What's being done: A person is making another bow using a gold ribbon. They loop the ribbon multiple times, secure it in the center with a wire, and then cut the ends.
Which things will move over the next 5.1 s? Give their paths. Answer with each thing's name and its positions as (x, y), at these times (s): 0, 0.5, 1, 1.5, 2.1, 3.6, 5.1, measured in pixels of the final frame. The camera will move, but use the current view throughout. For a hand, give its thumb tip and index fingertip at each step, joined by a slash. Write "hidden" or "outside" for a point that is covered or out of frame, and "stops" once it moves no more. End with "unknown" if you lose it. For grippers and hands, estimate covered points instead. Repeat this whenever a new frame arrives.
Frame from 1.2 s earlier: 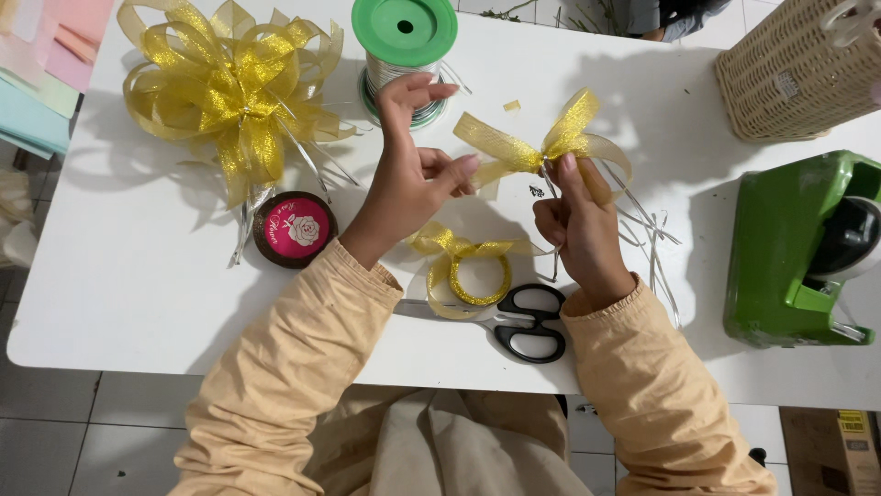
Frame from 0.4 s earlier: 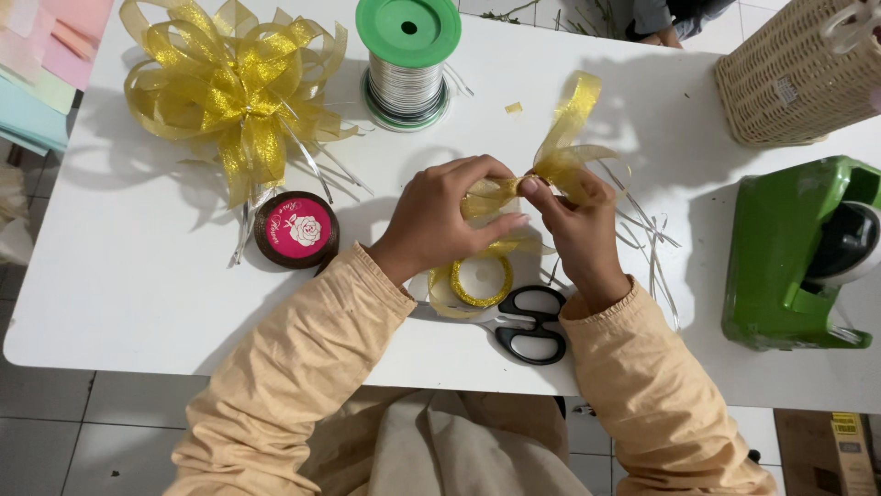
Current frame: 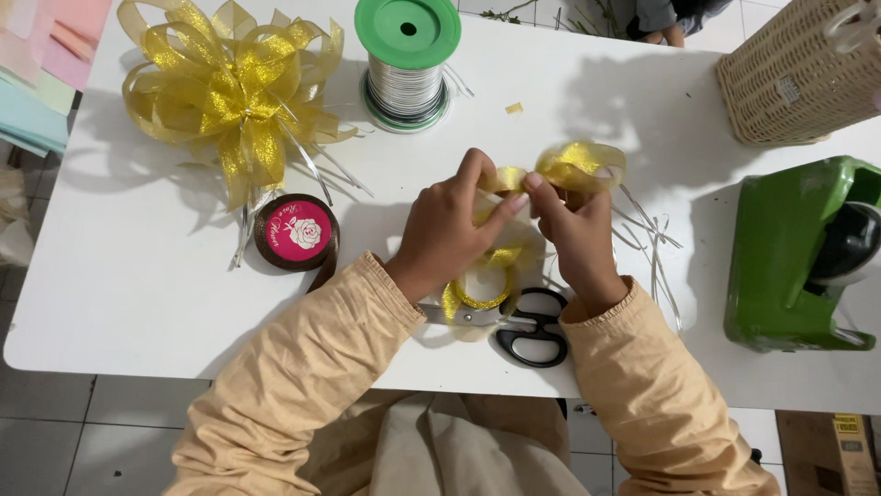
small gold ribbon bow with wire tie: (530, 179) (514, 180) (495, 170) (457, 136) (449, 132) (468, 152) (505, 201)
left hand: (519, 198)/(493, 186) (468, 148)/(469, 123) (497, 175)/(501, 183) (462, 137)/(457, 146) (446, 125)/(438, 135) (450, 146)/(423, 131) (511, 204)/(509, 201)
right hand: (533, 176)/(532, 185) (524, 185)/(518, 187) (515, 187)/(521, 187) (519, 184)/(519, 173) (500, 215)/(508, 199) (518, 191)/(512, 194) (528, 192)/(523, 196)

